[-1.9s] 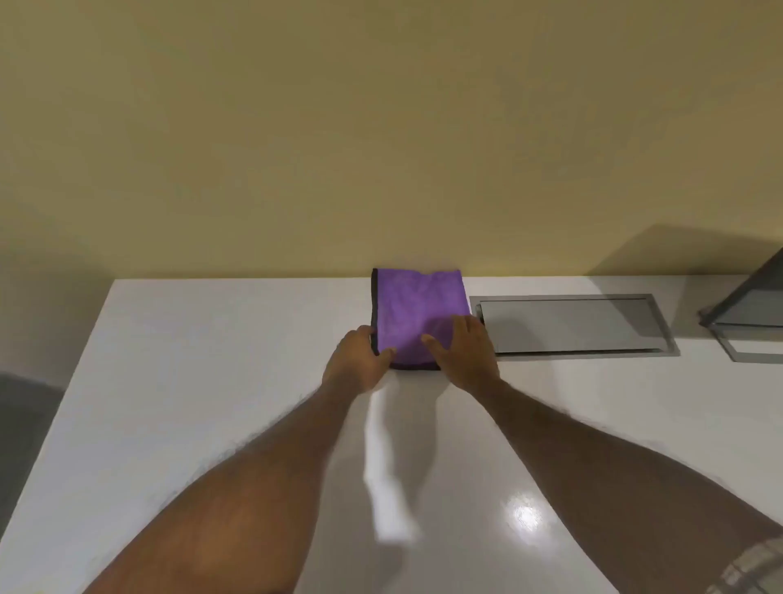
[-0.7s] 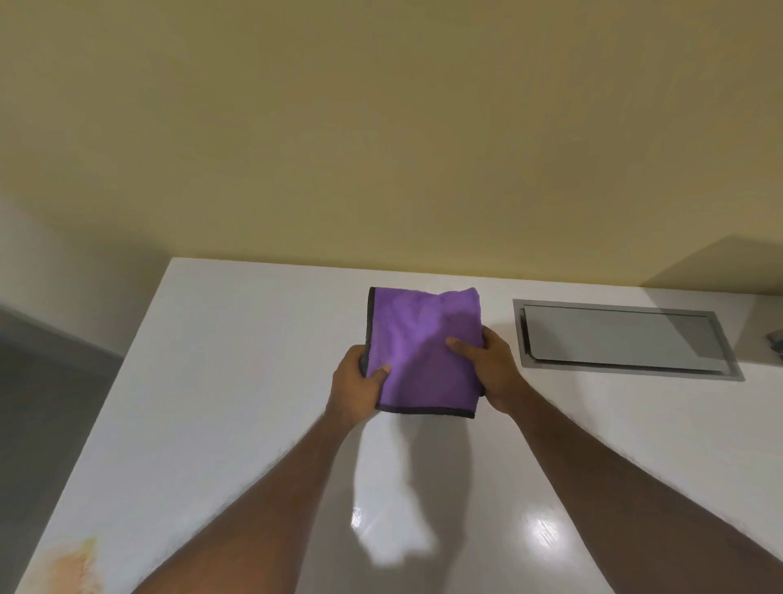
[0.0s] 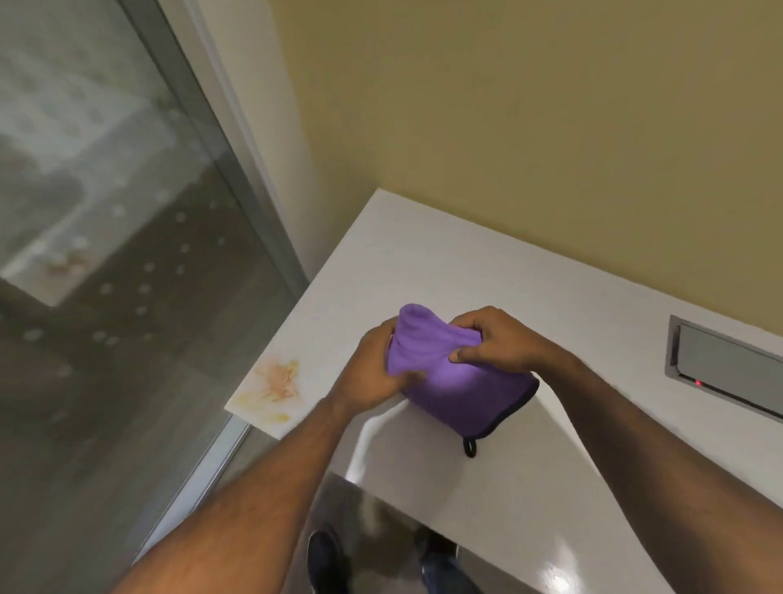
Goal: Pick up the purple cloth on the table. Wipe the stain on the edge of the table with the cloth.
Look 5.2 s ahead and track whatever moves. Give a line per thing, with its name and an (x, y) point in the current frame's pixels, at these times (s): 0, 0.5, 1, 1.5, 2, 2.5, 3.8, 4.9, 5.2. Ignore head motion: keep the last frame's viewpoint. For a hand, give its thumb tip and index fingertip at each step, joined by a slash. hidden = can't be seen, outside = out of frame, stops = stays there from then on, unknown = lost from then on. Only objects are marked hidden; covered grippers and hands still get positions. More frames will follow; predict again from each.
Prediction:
purple cloth with black trim: (459, 377) (357, 408) (333, 411) (336, 404) (332, 390) (312, 382) (287, 369) (276, 392) (299, 353)
left hand: (426, 367)/(410, 324) (339, 391)/(336, 381) (263, 424)/(258, 398) (191, 426)/(186, 409) (187, 436)/(188, 421) (167, 455)/(173, 438) (176, 468)/(183, 456) (189, 468)/(191, 455) (195, 481)/(190, 443)
right hand: (448, 354)/(453, 353) (375, 370)/(376, 360) (325, 373)/(326, 363) (288, 401)/(300, 372) (301, 403)/(299, 377) (283, 398)/(278, 373) (260, 368)/(276, 336) (241, 393)/(258, 370) (252, 361)/(271, 339)

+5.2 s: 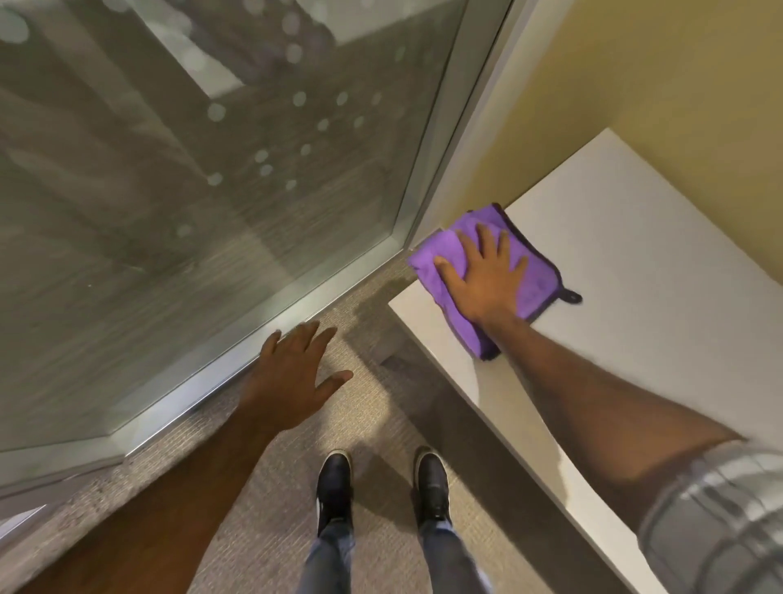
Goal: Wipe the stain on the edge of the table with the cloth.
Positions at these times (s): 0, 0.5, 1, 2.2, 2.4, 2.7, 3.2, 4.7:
purple cloth with black trim: (487, 277) (431, 323) (438, 292) (470, 346) (439, 307) (449, 323) (439, 304) (422, 301)
left hand: (348, 372)/(331, 325) (322, 390)/(311, 353) (318, 388)/(309, 356) (339, 357)/(331, 343) (351, 363)/(342, 355) (360, 378)/(344, 363) (355, 393)/(336, 350) (313, 370)/(312, 333)
right hand: (433, 263)/(450, 247) (388, 356)/(386, 328) (385, 306)/(398, 274) (429, 370)/(404, 327) (407, 337)/(377, 293) (418, 367)/(393, 332) (387, 338)/(377, 292) (372, 317)/(389, 291)

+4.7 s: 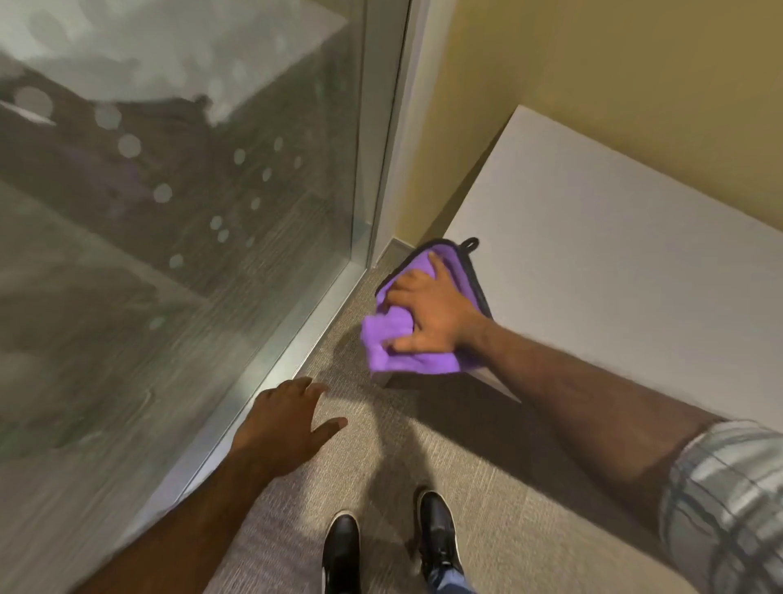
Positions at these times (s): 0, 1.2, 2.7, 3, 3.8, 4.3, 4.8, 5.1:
purple cloth with black trim: (426, 312) (524, 325) (458, 278) (425, 322) (444, 272) (524, 395) (512, 372) (478, 408)
left hand: (344, 418)/(326, 382) (369, 395)/(350, 367) (324, 365)/(323, 391) (334, 395)/(313, 382) (363, 447)/(344, 393) (360, 462)/(338, 412) (363, 452)/(344, 400) (414, 462)/(398, 367)
right hand: (386, 343)/(390, 314) (497, 320)/(523, 287) (396, 294)/(410, 268) (392, 379)/(392, 356) (391, 286)/(409, 279) (477, 443)/(488, 424) (476, 378)/(478, 363) (446, 422)/(444, 412)

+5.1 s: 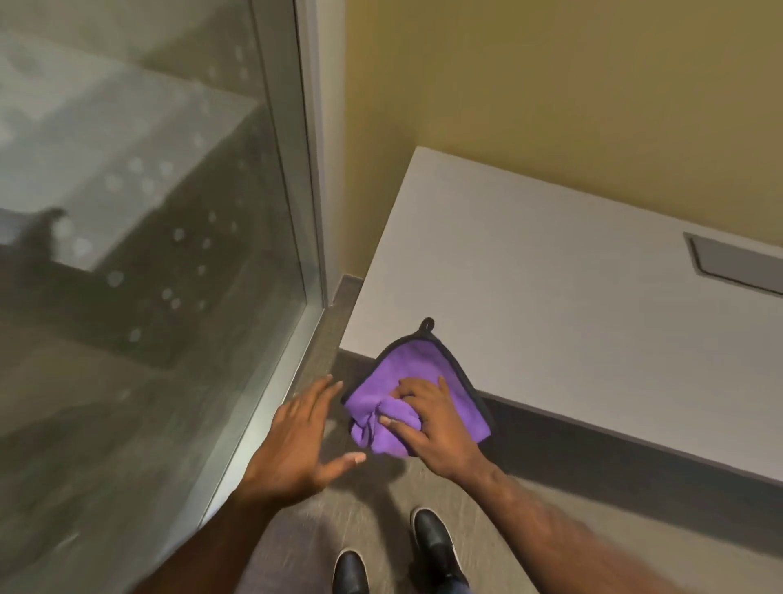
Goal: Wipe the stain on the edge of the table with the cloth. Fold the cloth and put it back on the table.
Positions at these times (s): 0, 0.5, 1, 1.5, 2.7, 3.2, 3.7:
purple cloth with black trim: (414, 397) (485, 411) (603, 395) (732, 335) (693, 209) (665, 243) (658, 243)
left hand: (368, 454)/(344, 380) (473, 415)/(473, 407) (592, 378)/(583, 363) (685, 327)/(683, 312) (652, 217)/(654, 207) (644, 250)/(638, 234) (632, 234)/(634, 218)
right hand: (388, 414)/(389, 408) (486, 395)/(480, 391) (595, 420)/(616, 358) (773, 325)/(765, 321) (733, 239)/(742, 231) (696, 261)/(700, 258) (688, 238)/(693, 237)

